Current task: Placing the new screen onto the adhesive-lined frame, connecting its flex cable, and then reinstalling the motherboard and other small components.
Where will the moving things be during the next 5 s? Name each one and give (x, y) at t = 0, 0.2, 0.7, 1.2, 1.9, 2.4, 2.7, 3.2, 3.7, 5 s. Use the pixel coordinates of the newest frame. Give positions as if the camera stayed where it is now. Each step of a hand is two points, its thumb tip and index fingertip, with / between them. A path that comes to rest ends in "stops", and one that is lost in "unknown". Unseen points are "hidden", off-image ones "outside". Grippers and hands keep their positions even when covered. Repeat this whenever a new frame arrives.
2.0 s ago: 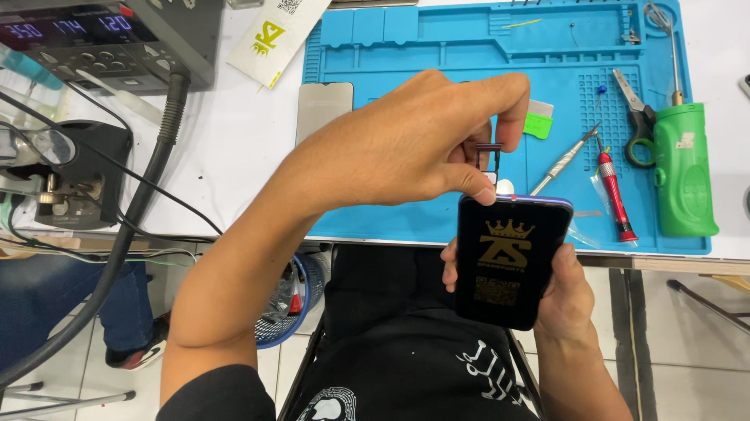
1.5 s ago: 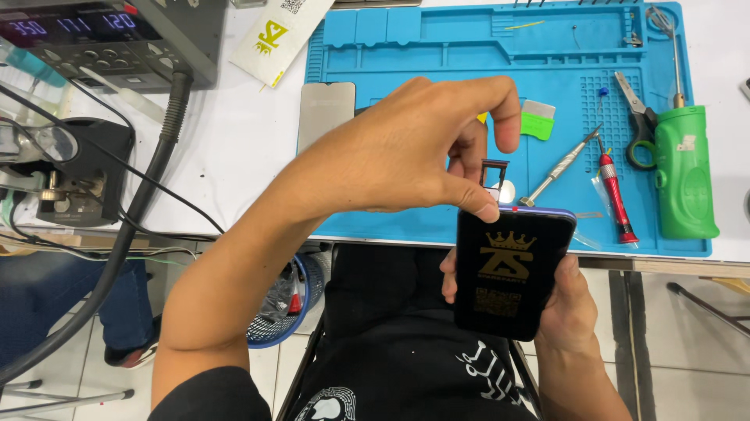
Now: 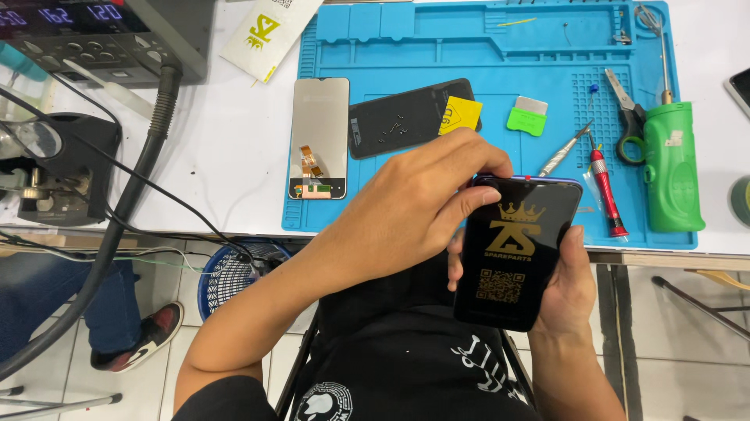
blue-framed smartphone: (512, 253) (504, 250) (491, 196) (423, 175) (407, 188) (402, 201) (399, 200) (388, 191) (278, 172) (378, 198)
silver precision screwdriver: (562, 152) (562, 152) (562, 152) (562, 152) (562, 152) (555, 172) (564, 176) (561, 147) (440, 143) (492, 204)
red precision screwdriver: (606, 191) (606, 191) (606, 191) (606, 191) (606, 191) (595, 177) (585, 166) (564, 140) (499, 169) (499, 169)
left hand: (491, 192)/(496, 189) (481, 187)/(486, 176) (494, 288)/(481, 229) (403, 204)/(406, 161) (387, 155)/(396, 159) (383, 162)/(399, 156) (377, 164)/(392, 158) (357, 158)/(375, 143) (264, 161)/(251, 127) (389, 196)/(396, 170)
right hand: (576, 227)/(512, 201) (569, 218)/(485, 194) (543, 194)/(458, 170) (471, 186)/(472, 120) (498, 205)/(516, 131) (559, 135)/(595, 155) (573, 150)/(577, 145) (565, 143)/(559, 140) (443, 157)/(433, 128) (502, 211)/(480, 200)

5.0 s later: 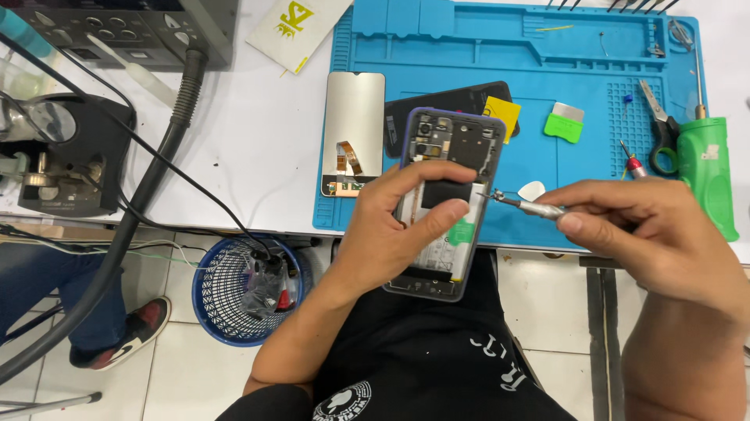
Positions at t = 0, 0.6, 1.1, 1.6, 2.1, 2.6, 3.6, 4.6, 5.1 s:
blue-framed smartphone: (445, 203) (454, 213) (454, 218) (460, 226) (454, 210) (459, 210) (466, 213) (473, 219) (491, 240)
silver precision screwdriver: (553, 213) (557, 232) (550, 235) (567, 248) (556, 243) (563, 251) (578, 249) (572, 247) (599, 248)
left hand: (461, 202)/(465, 175) (467, 211)/(464, 218) (473, 224)/(475, 201) (468, 229)/(486, 203) (448, 205)/(428, 133) (455, 211)/(441, 146) (463, 219)/(452, 155) (467, 220)/(439, 141) (502, 238)/(502, 223)
right hand: (562, 221)/(534, 208) (557, 242)/(530, 219) (555, 245)/(524, 226) (555, 266)/(539, 241) (604, 264)/(564, 263) (564, 263)/(583, 244) (538, 286)/(586, 214) (560, 257)/(587, 241) (598, 258)/(605, 231)

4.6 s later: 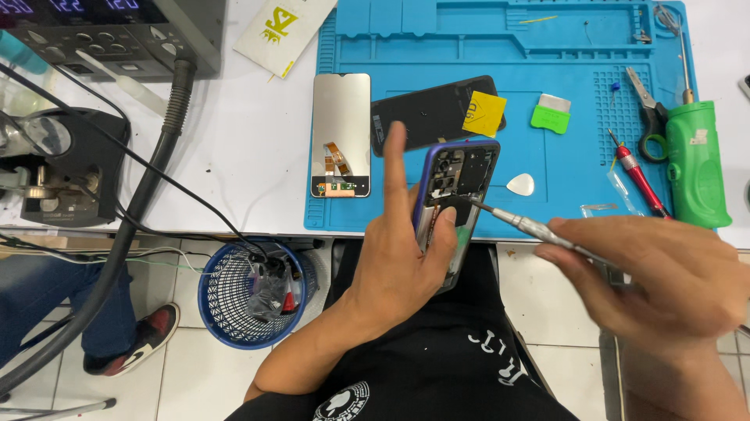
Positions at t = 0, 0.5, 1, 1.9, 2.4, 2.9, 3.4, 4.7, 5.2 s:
blue-framed smartphone: (451, 214) (466, 233) (454, 224) (444, 213) (443, 206) (444, 208) (447, 210) (451, 237) (454, 239)
silver precision screwdriver: (551, 237) (580, 238) (582, 239) (561, 229) (559, 227) (567, 232) (565, 235) (580, 242) (570, 249)
left hand: (446, 215)/(415, 138) (475, 231)/(477, 216) (459, 220)/(460, 218) (442, 213)/(456, 166) (438, 212)/(466, 175) (439, 215)/(466, 179) (438, 216)/(467, 179) (458, 234)/(474, 205) (462, 235)/(463, 232)
right hand: (539, 248)/(565, 231) (579, 248)/(585, 220) (579, 249)/(588, 227) (602, 251)/(582, 239) (586, 245)/(589, 224) (578, 242)/(595, 220) (541, 252)/(584, 195) (573, 250)/(587, 226) (562, 252)/(576, 241)

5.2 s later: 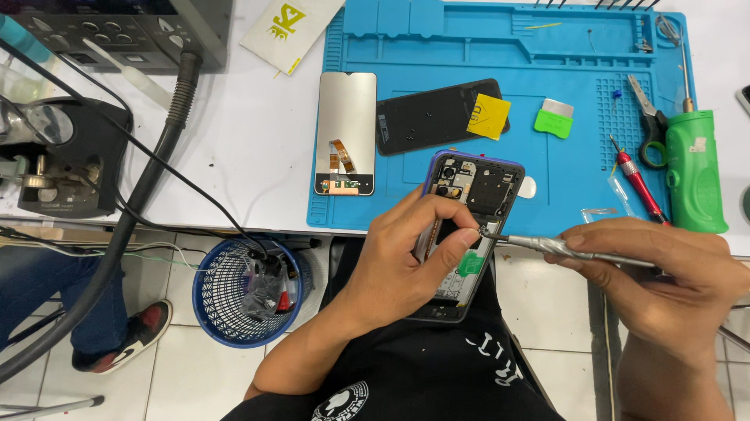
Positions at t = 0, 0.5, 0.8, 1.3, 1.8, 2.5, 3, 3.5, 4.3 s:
blue-framed smartphone: (462, 237) (454, 238) (453, 239) (448, 225) (451, 218) (447, 215) (445, 217) (447, 219) (444, 224)
silver precision screwdriver: (574, 250) (573, 252) (576, 259) (577, 234) (575, 238) (568, 224) (561, 227) (556, 227) (559, 219)
left hand: (470, 233)/(470, 231) (461, 229)/(461, 231) (462, 234)/(462, 233) (444, 219)/(466, 206) (442, 226)/(470, 211) (438, 222)/(467, 207) (438, 226)/(465, 207) (440, 227)/(467, 211) (443, 222)/(465, 197)
right hand: (566, 254)/(580, 243) (573, 255)/(590, 242) (565, 264)/(577, 240) (619, 255)/(608, 244) (588, 256)/(604, 240) (551, 248)/(596, 192) (528, 260)/(566, 209) (555, 224)/(574, 227) (539, 229)/(564, 217)

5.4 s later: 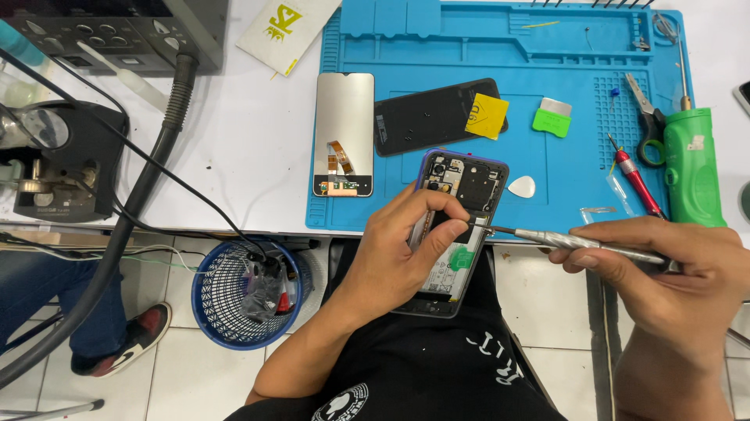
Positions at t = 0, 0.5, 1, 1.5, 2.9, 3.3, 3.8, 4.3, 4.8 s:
blue-framed smartphone: (449, 233) (450, 234) (455, 231) (457, 225) (460, 226) (463, 227) (466, 227) (464, 226) (476, 251)
silver precision screwdriver: (574, 243) (573, 244) (560, 223) (562, 236) (564, 227) (562, 231) (560, 233) (562, 236) (582, 251)
left hand: (460, 223)/(462, 220) (464, 223)/(464, 222) (457, 230)/(478, 201) (451, 239)/(478, 212) (459, 240)/(481, 215) (461, 241)/(484, 217) (464, 241)/(486, 219) (460, 241)/(483, 218) (485, 252)/(492, 231)
right hand: (567, 244)/(575, 235) (557, 258)/(573, 238) (613, 216)/(579, 232) (579, 252)/(584, 231) (550, 233)/(578, 221) (541, 236)/(573, 229) (551, 240)/(570, 239) (545, 243)/(574, 230) (574, 258)/(590, 234)

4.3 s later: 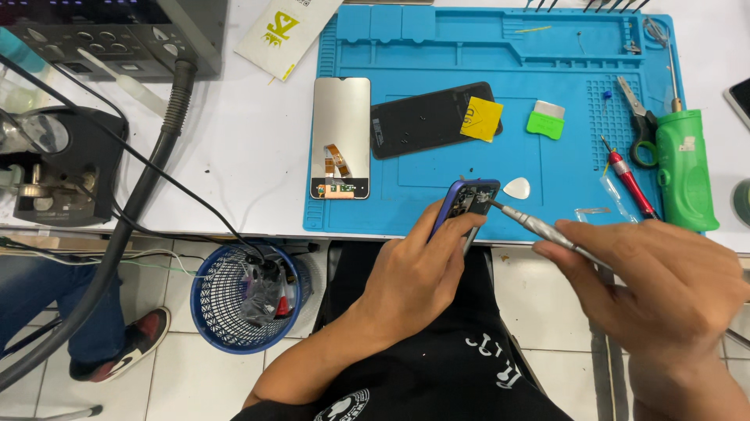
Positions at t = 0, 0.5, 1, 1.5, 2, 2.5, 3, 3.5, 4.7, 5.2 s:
blue-framed smartphone: (459, 228) (470, 253) (453, 241) (453, 247) (450, 248) (458, 238) (458, 229) (460, 225) (466, 230) (467, 232)
silver precision screwdriver: (555, 237) (576, 252) (567, 261) (572, 264) (562, 258) (562, 242) (545, 240) (563, 248) (565, 261) (558, 260)
left hand: (456, 243)/(478, 221) (479, 253)/(486, 233) (453, 233)/(459, 234) (464, 243)/(460, 243) (462, 243)/(459, 242) (468, 241)/(469, 238) (471, 238)/(466, 233) (468, 241)/(467, 238) (479, 250)/(473, 242) (475, 253)/(471, 247)
right hand: (539, 244)/(567, 231) (568, 259)/(583, 235) (559, 274)/(577, 257) (571, 275)/(588, 250) (558, 271)/(575, 258) (590, 258)/(603, 246) (588, 237)/(553, 254) (605, 255)/(594, 267) (548, 267)/(595, 279) (563, 259)/(575, 265)

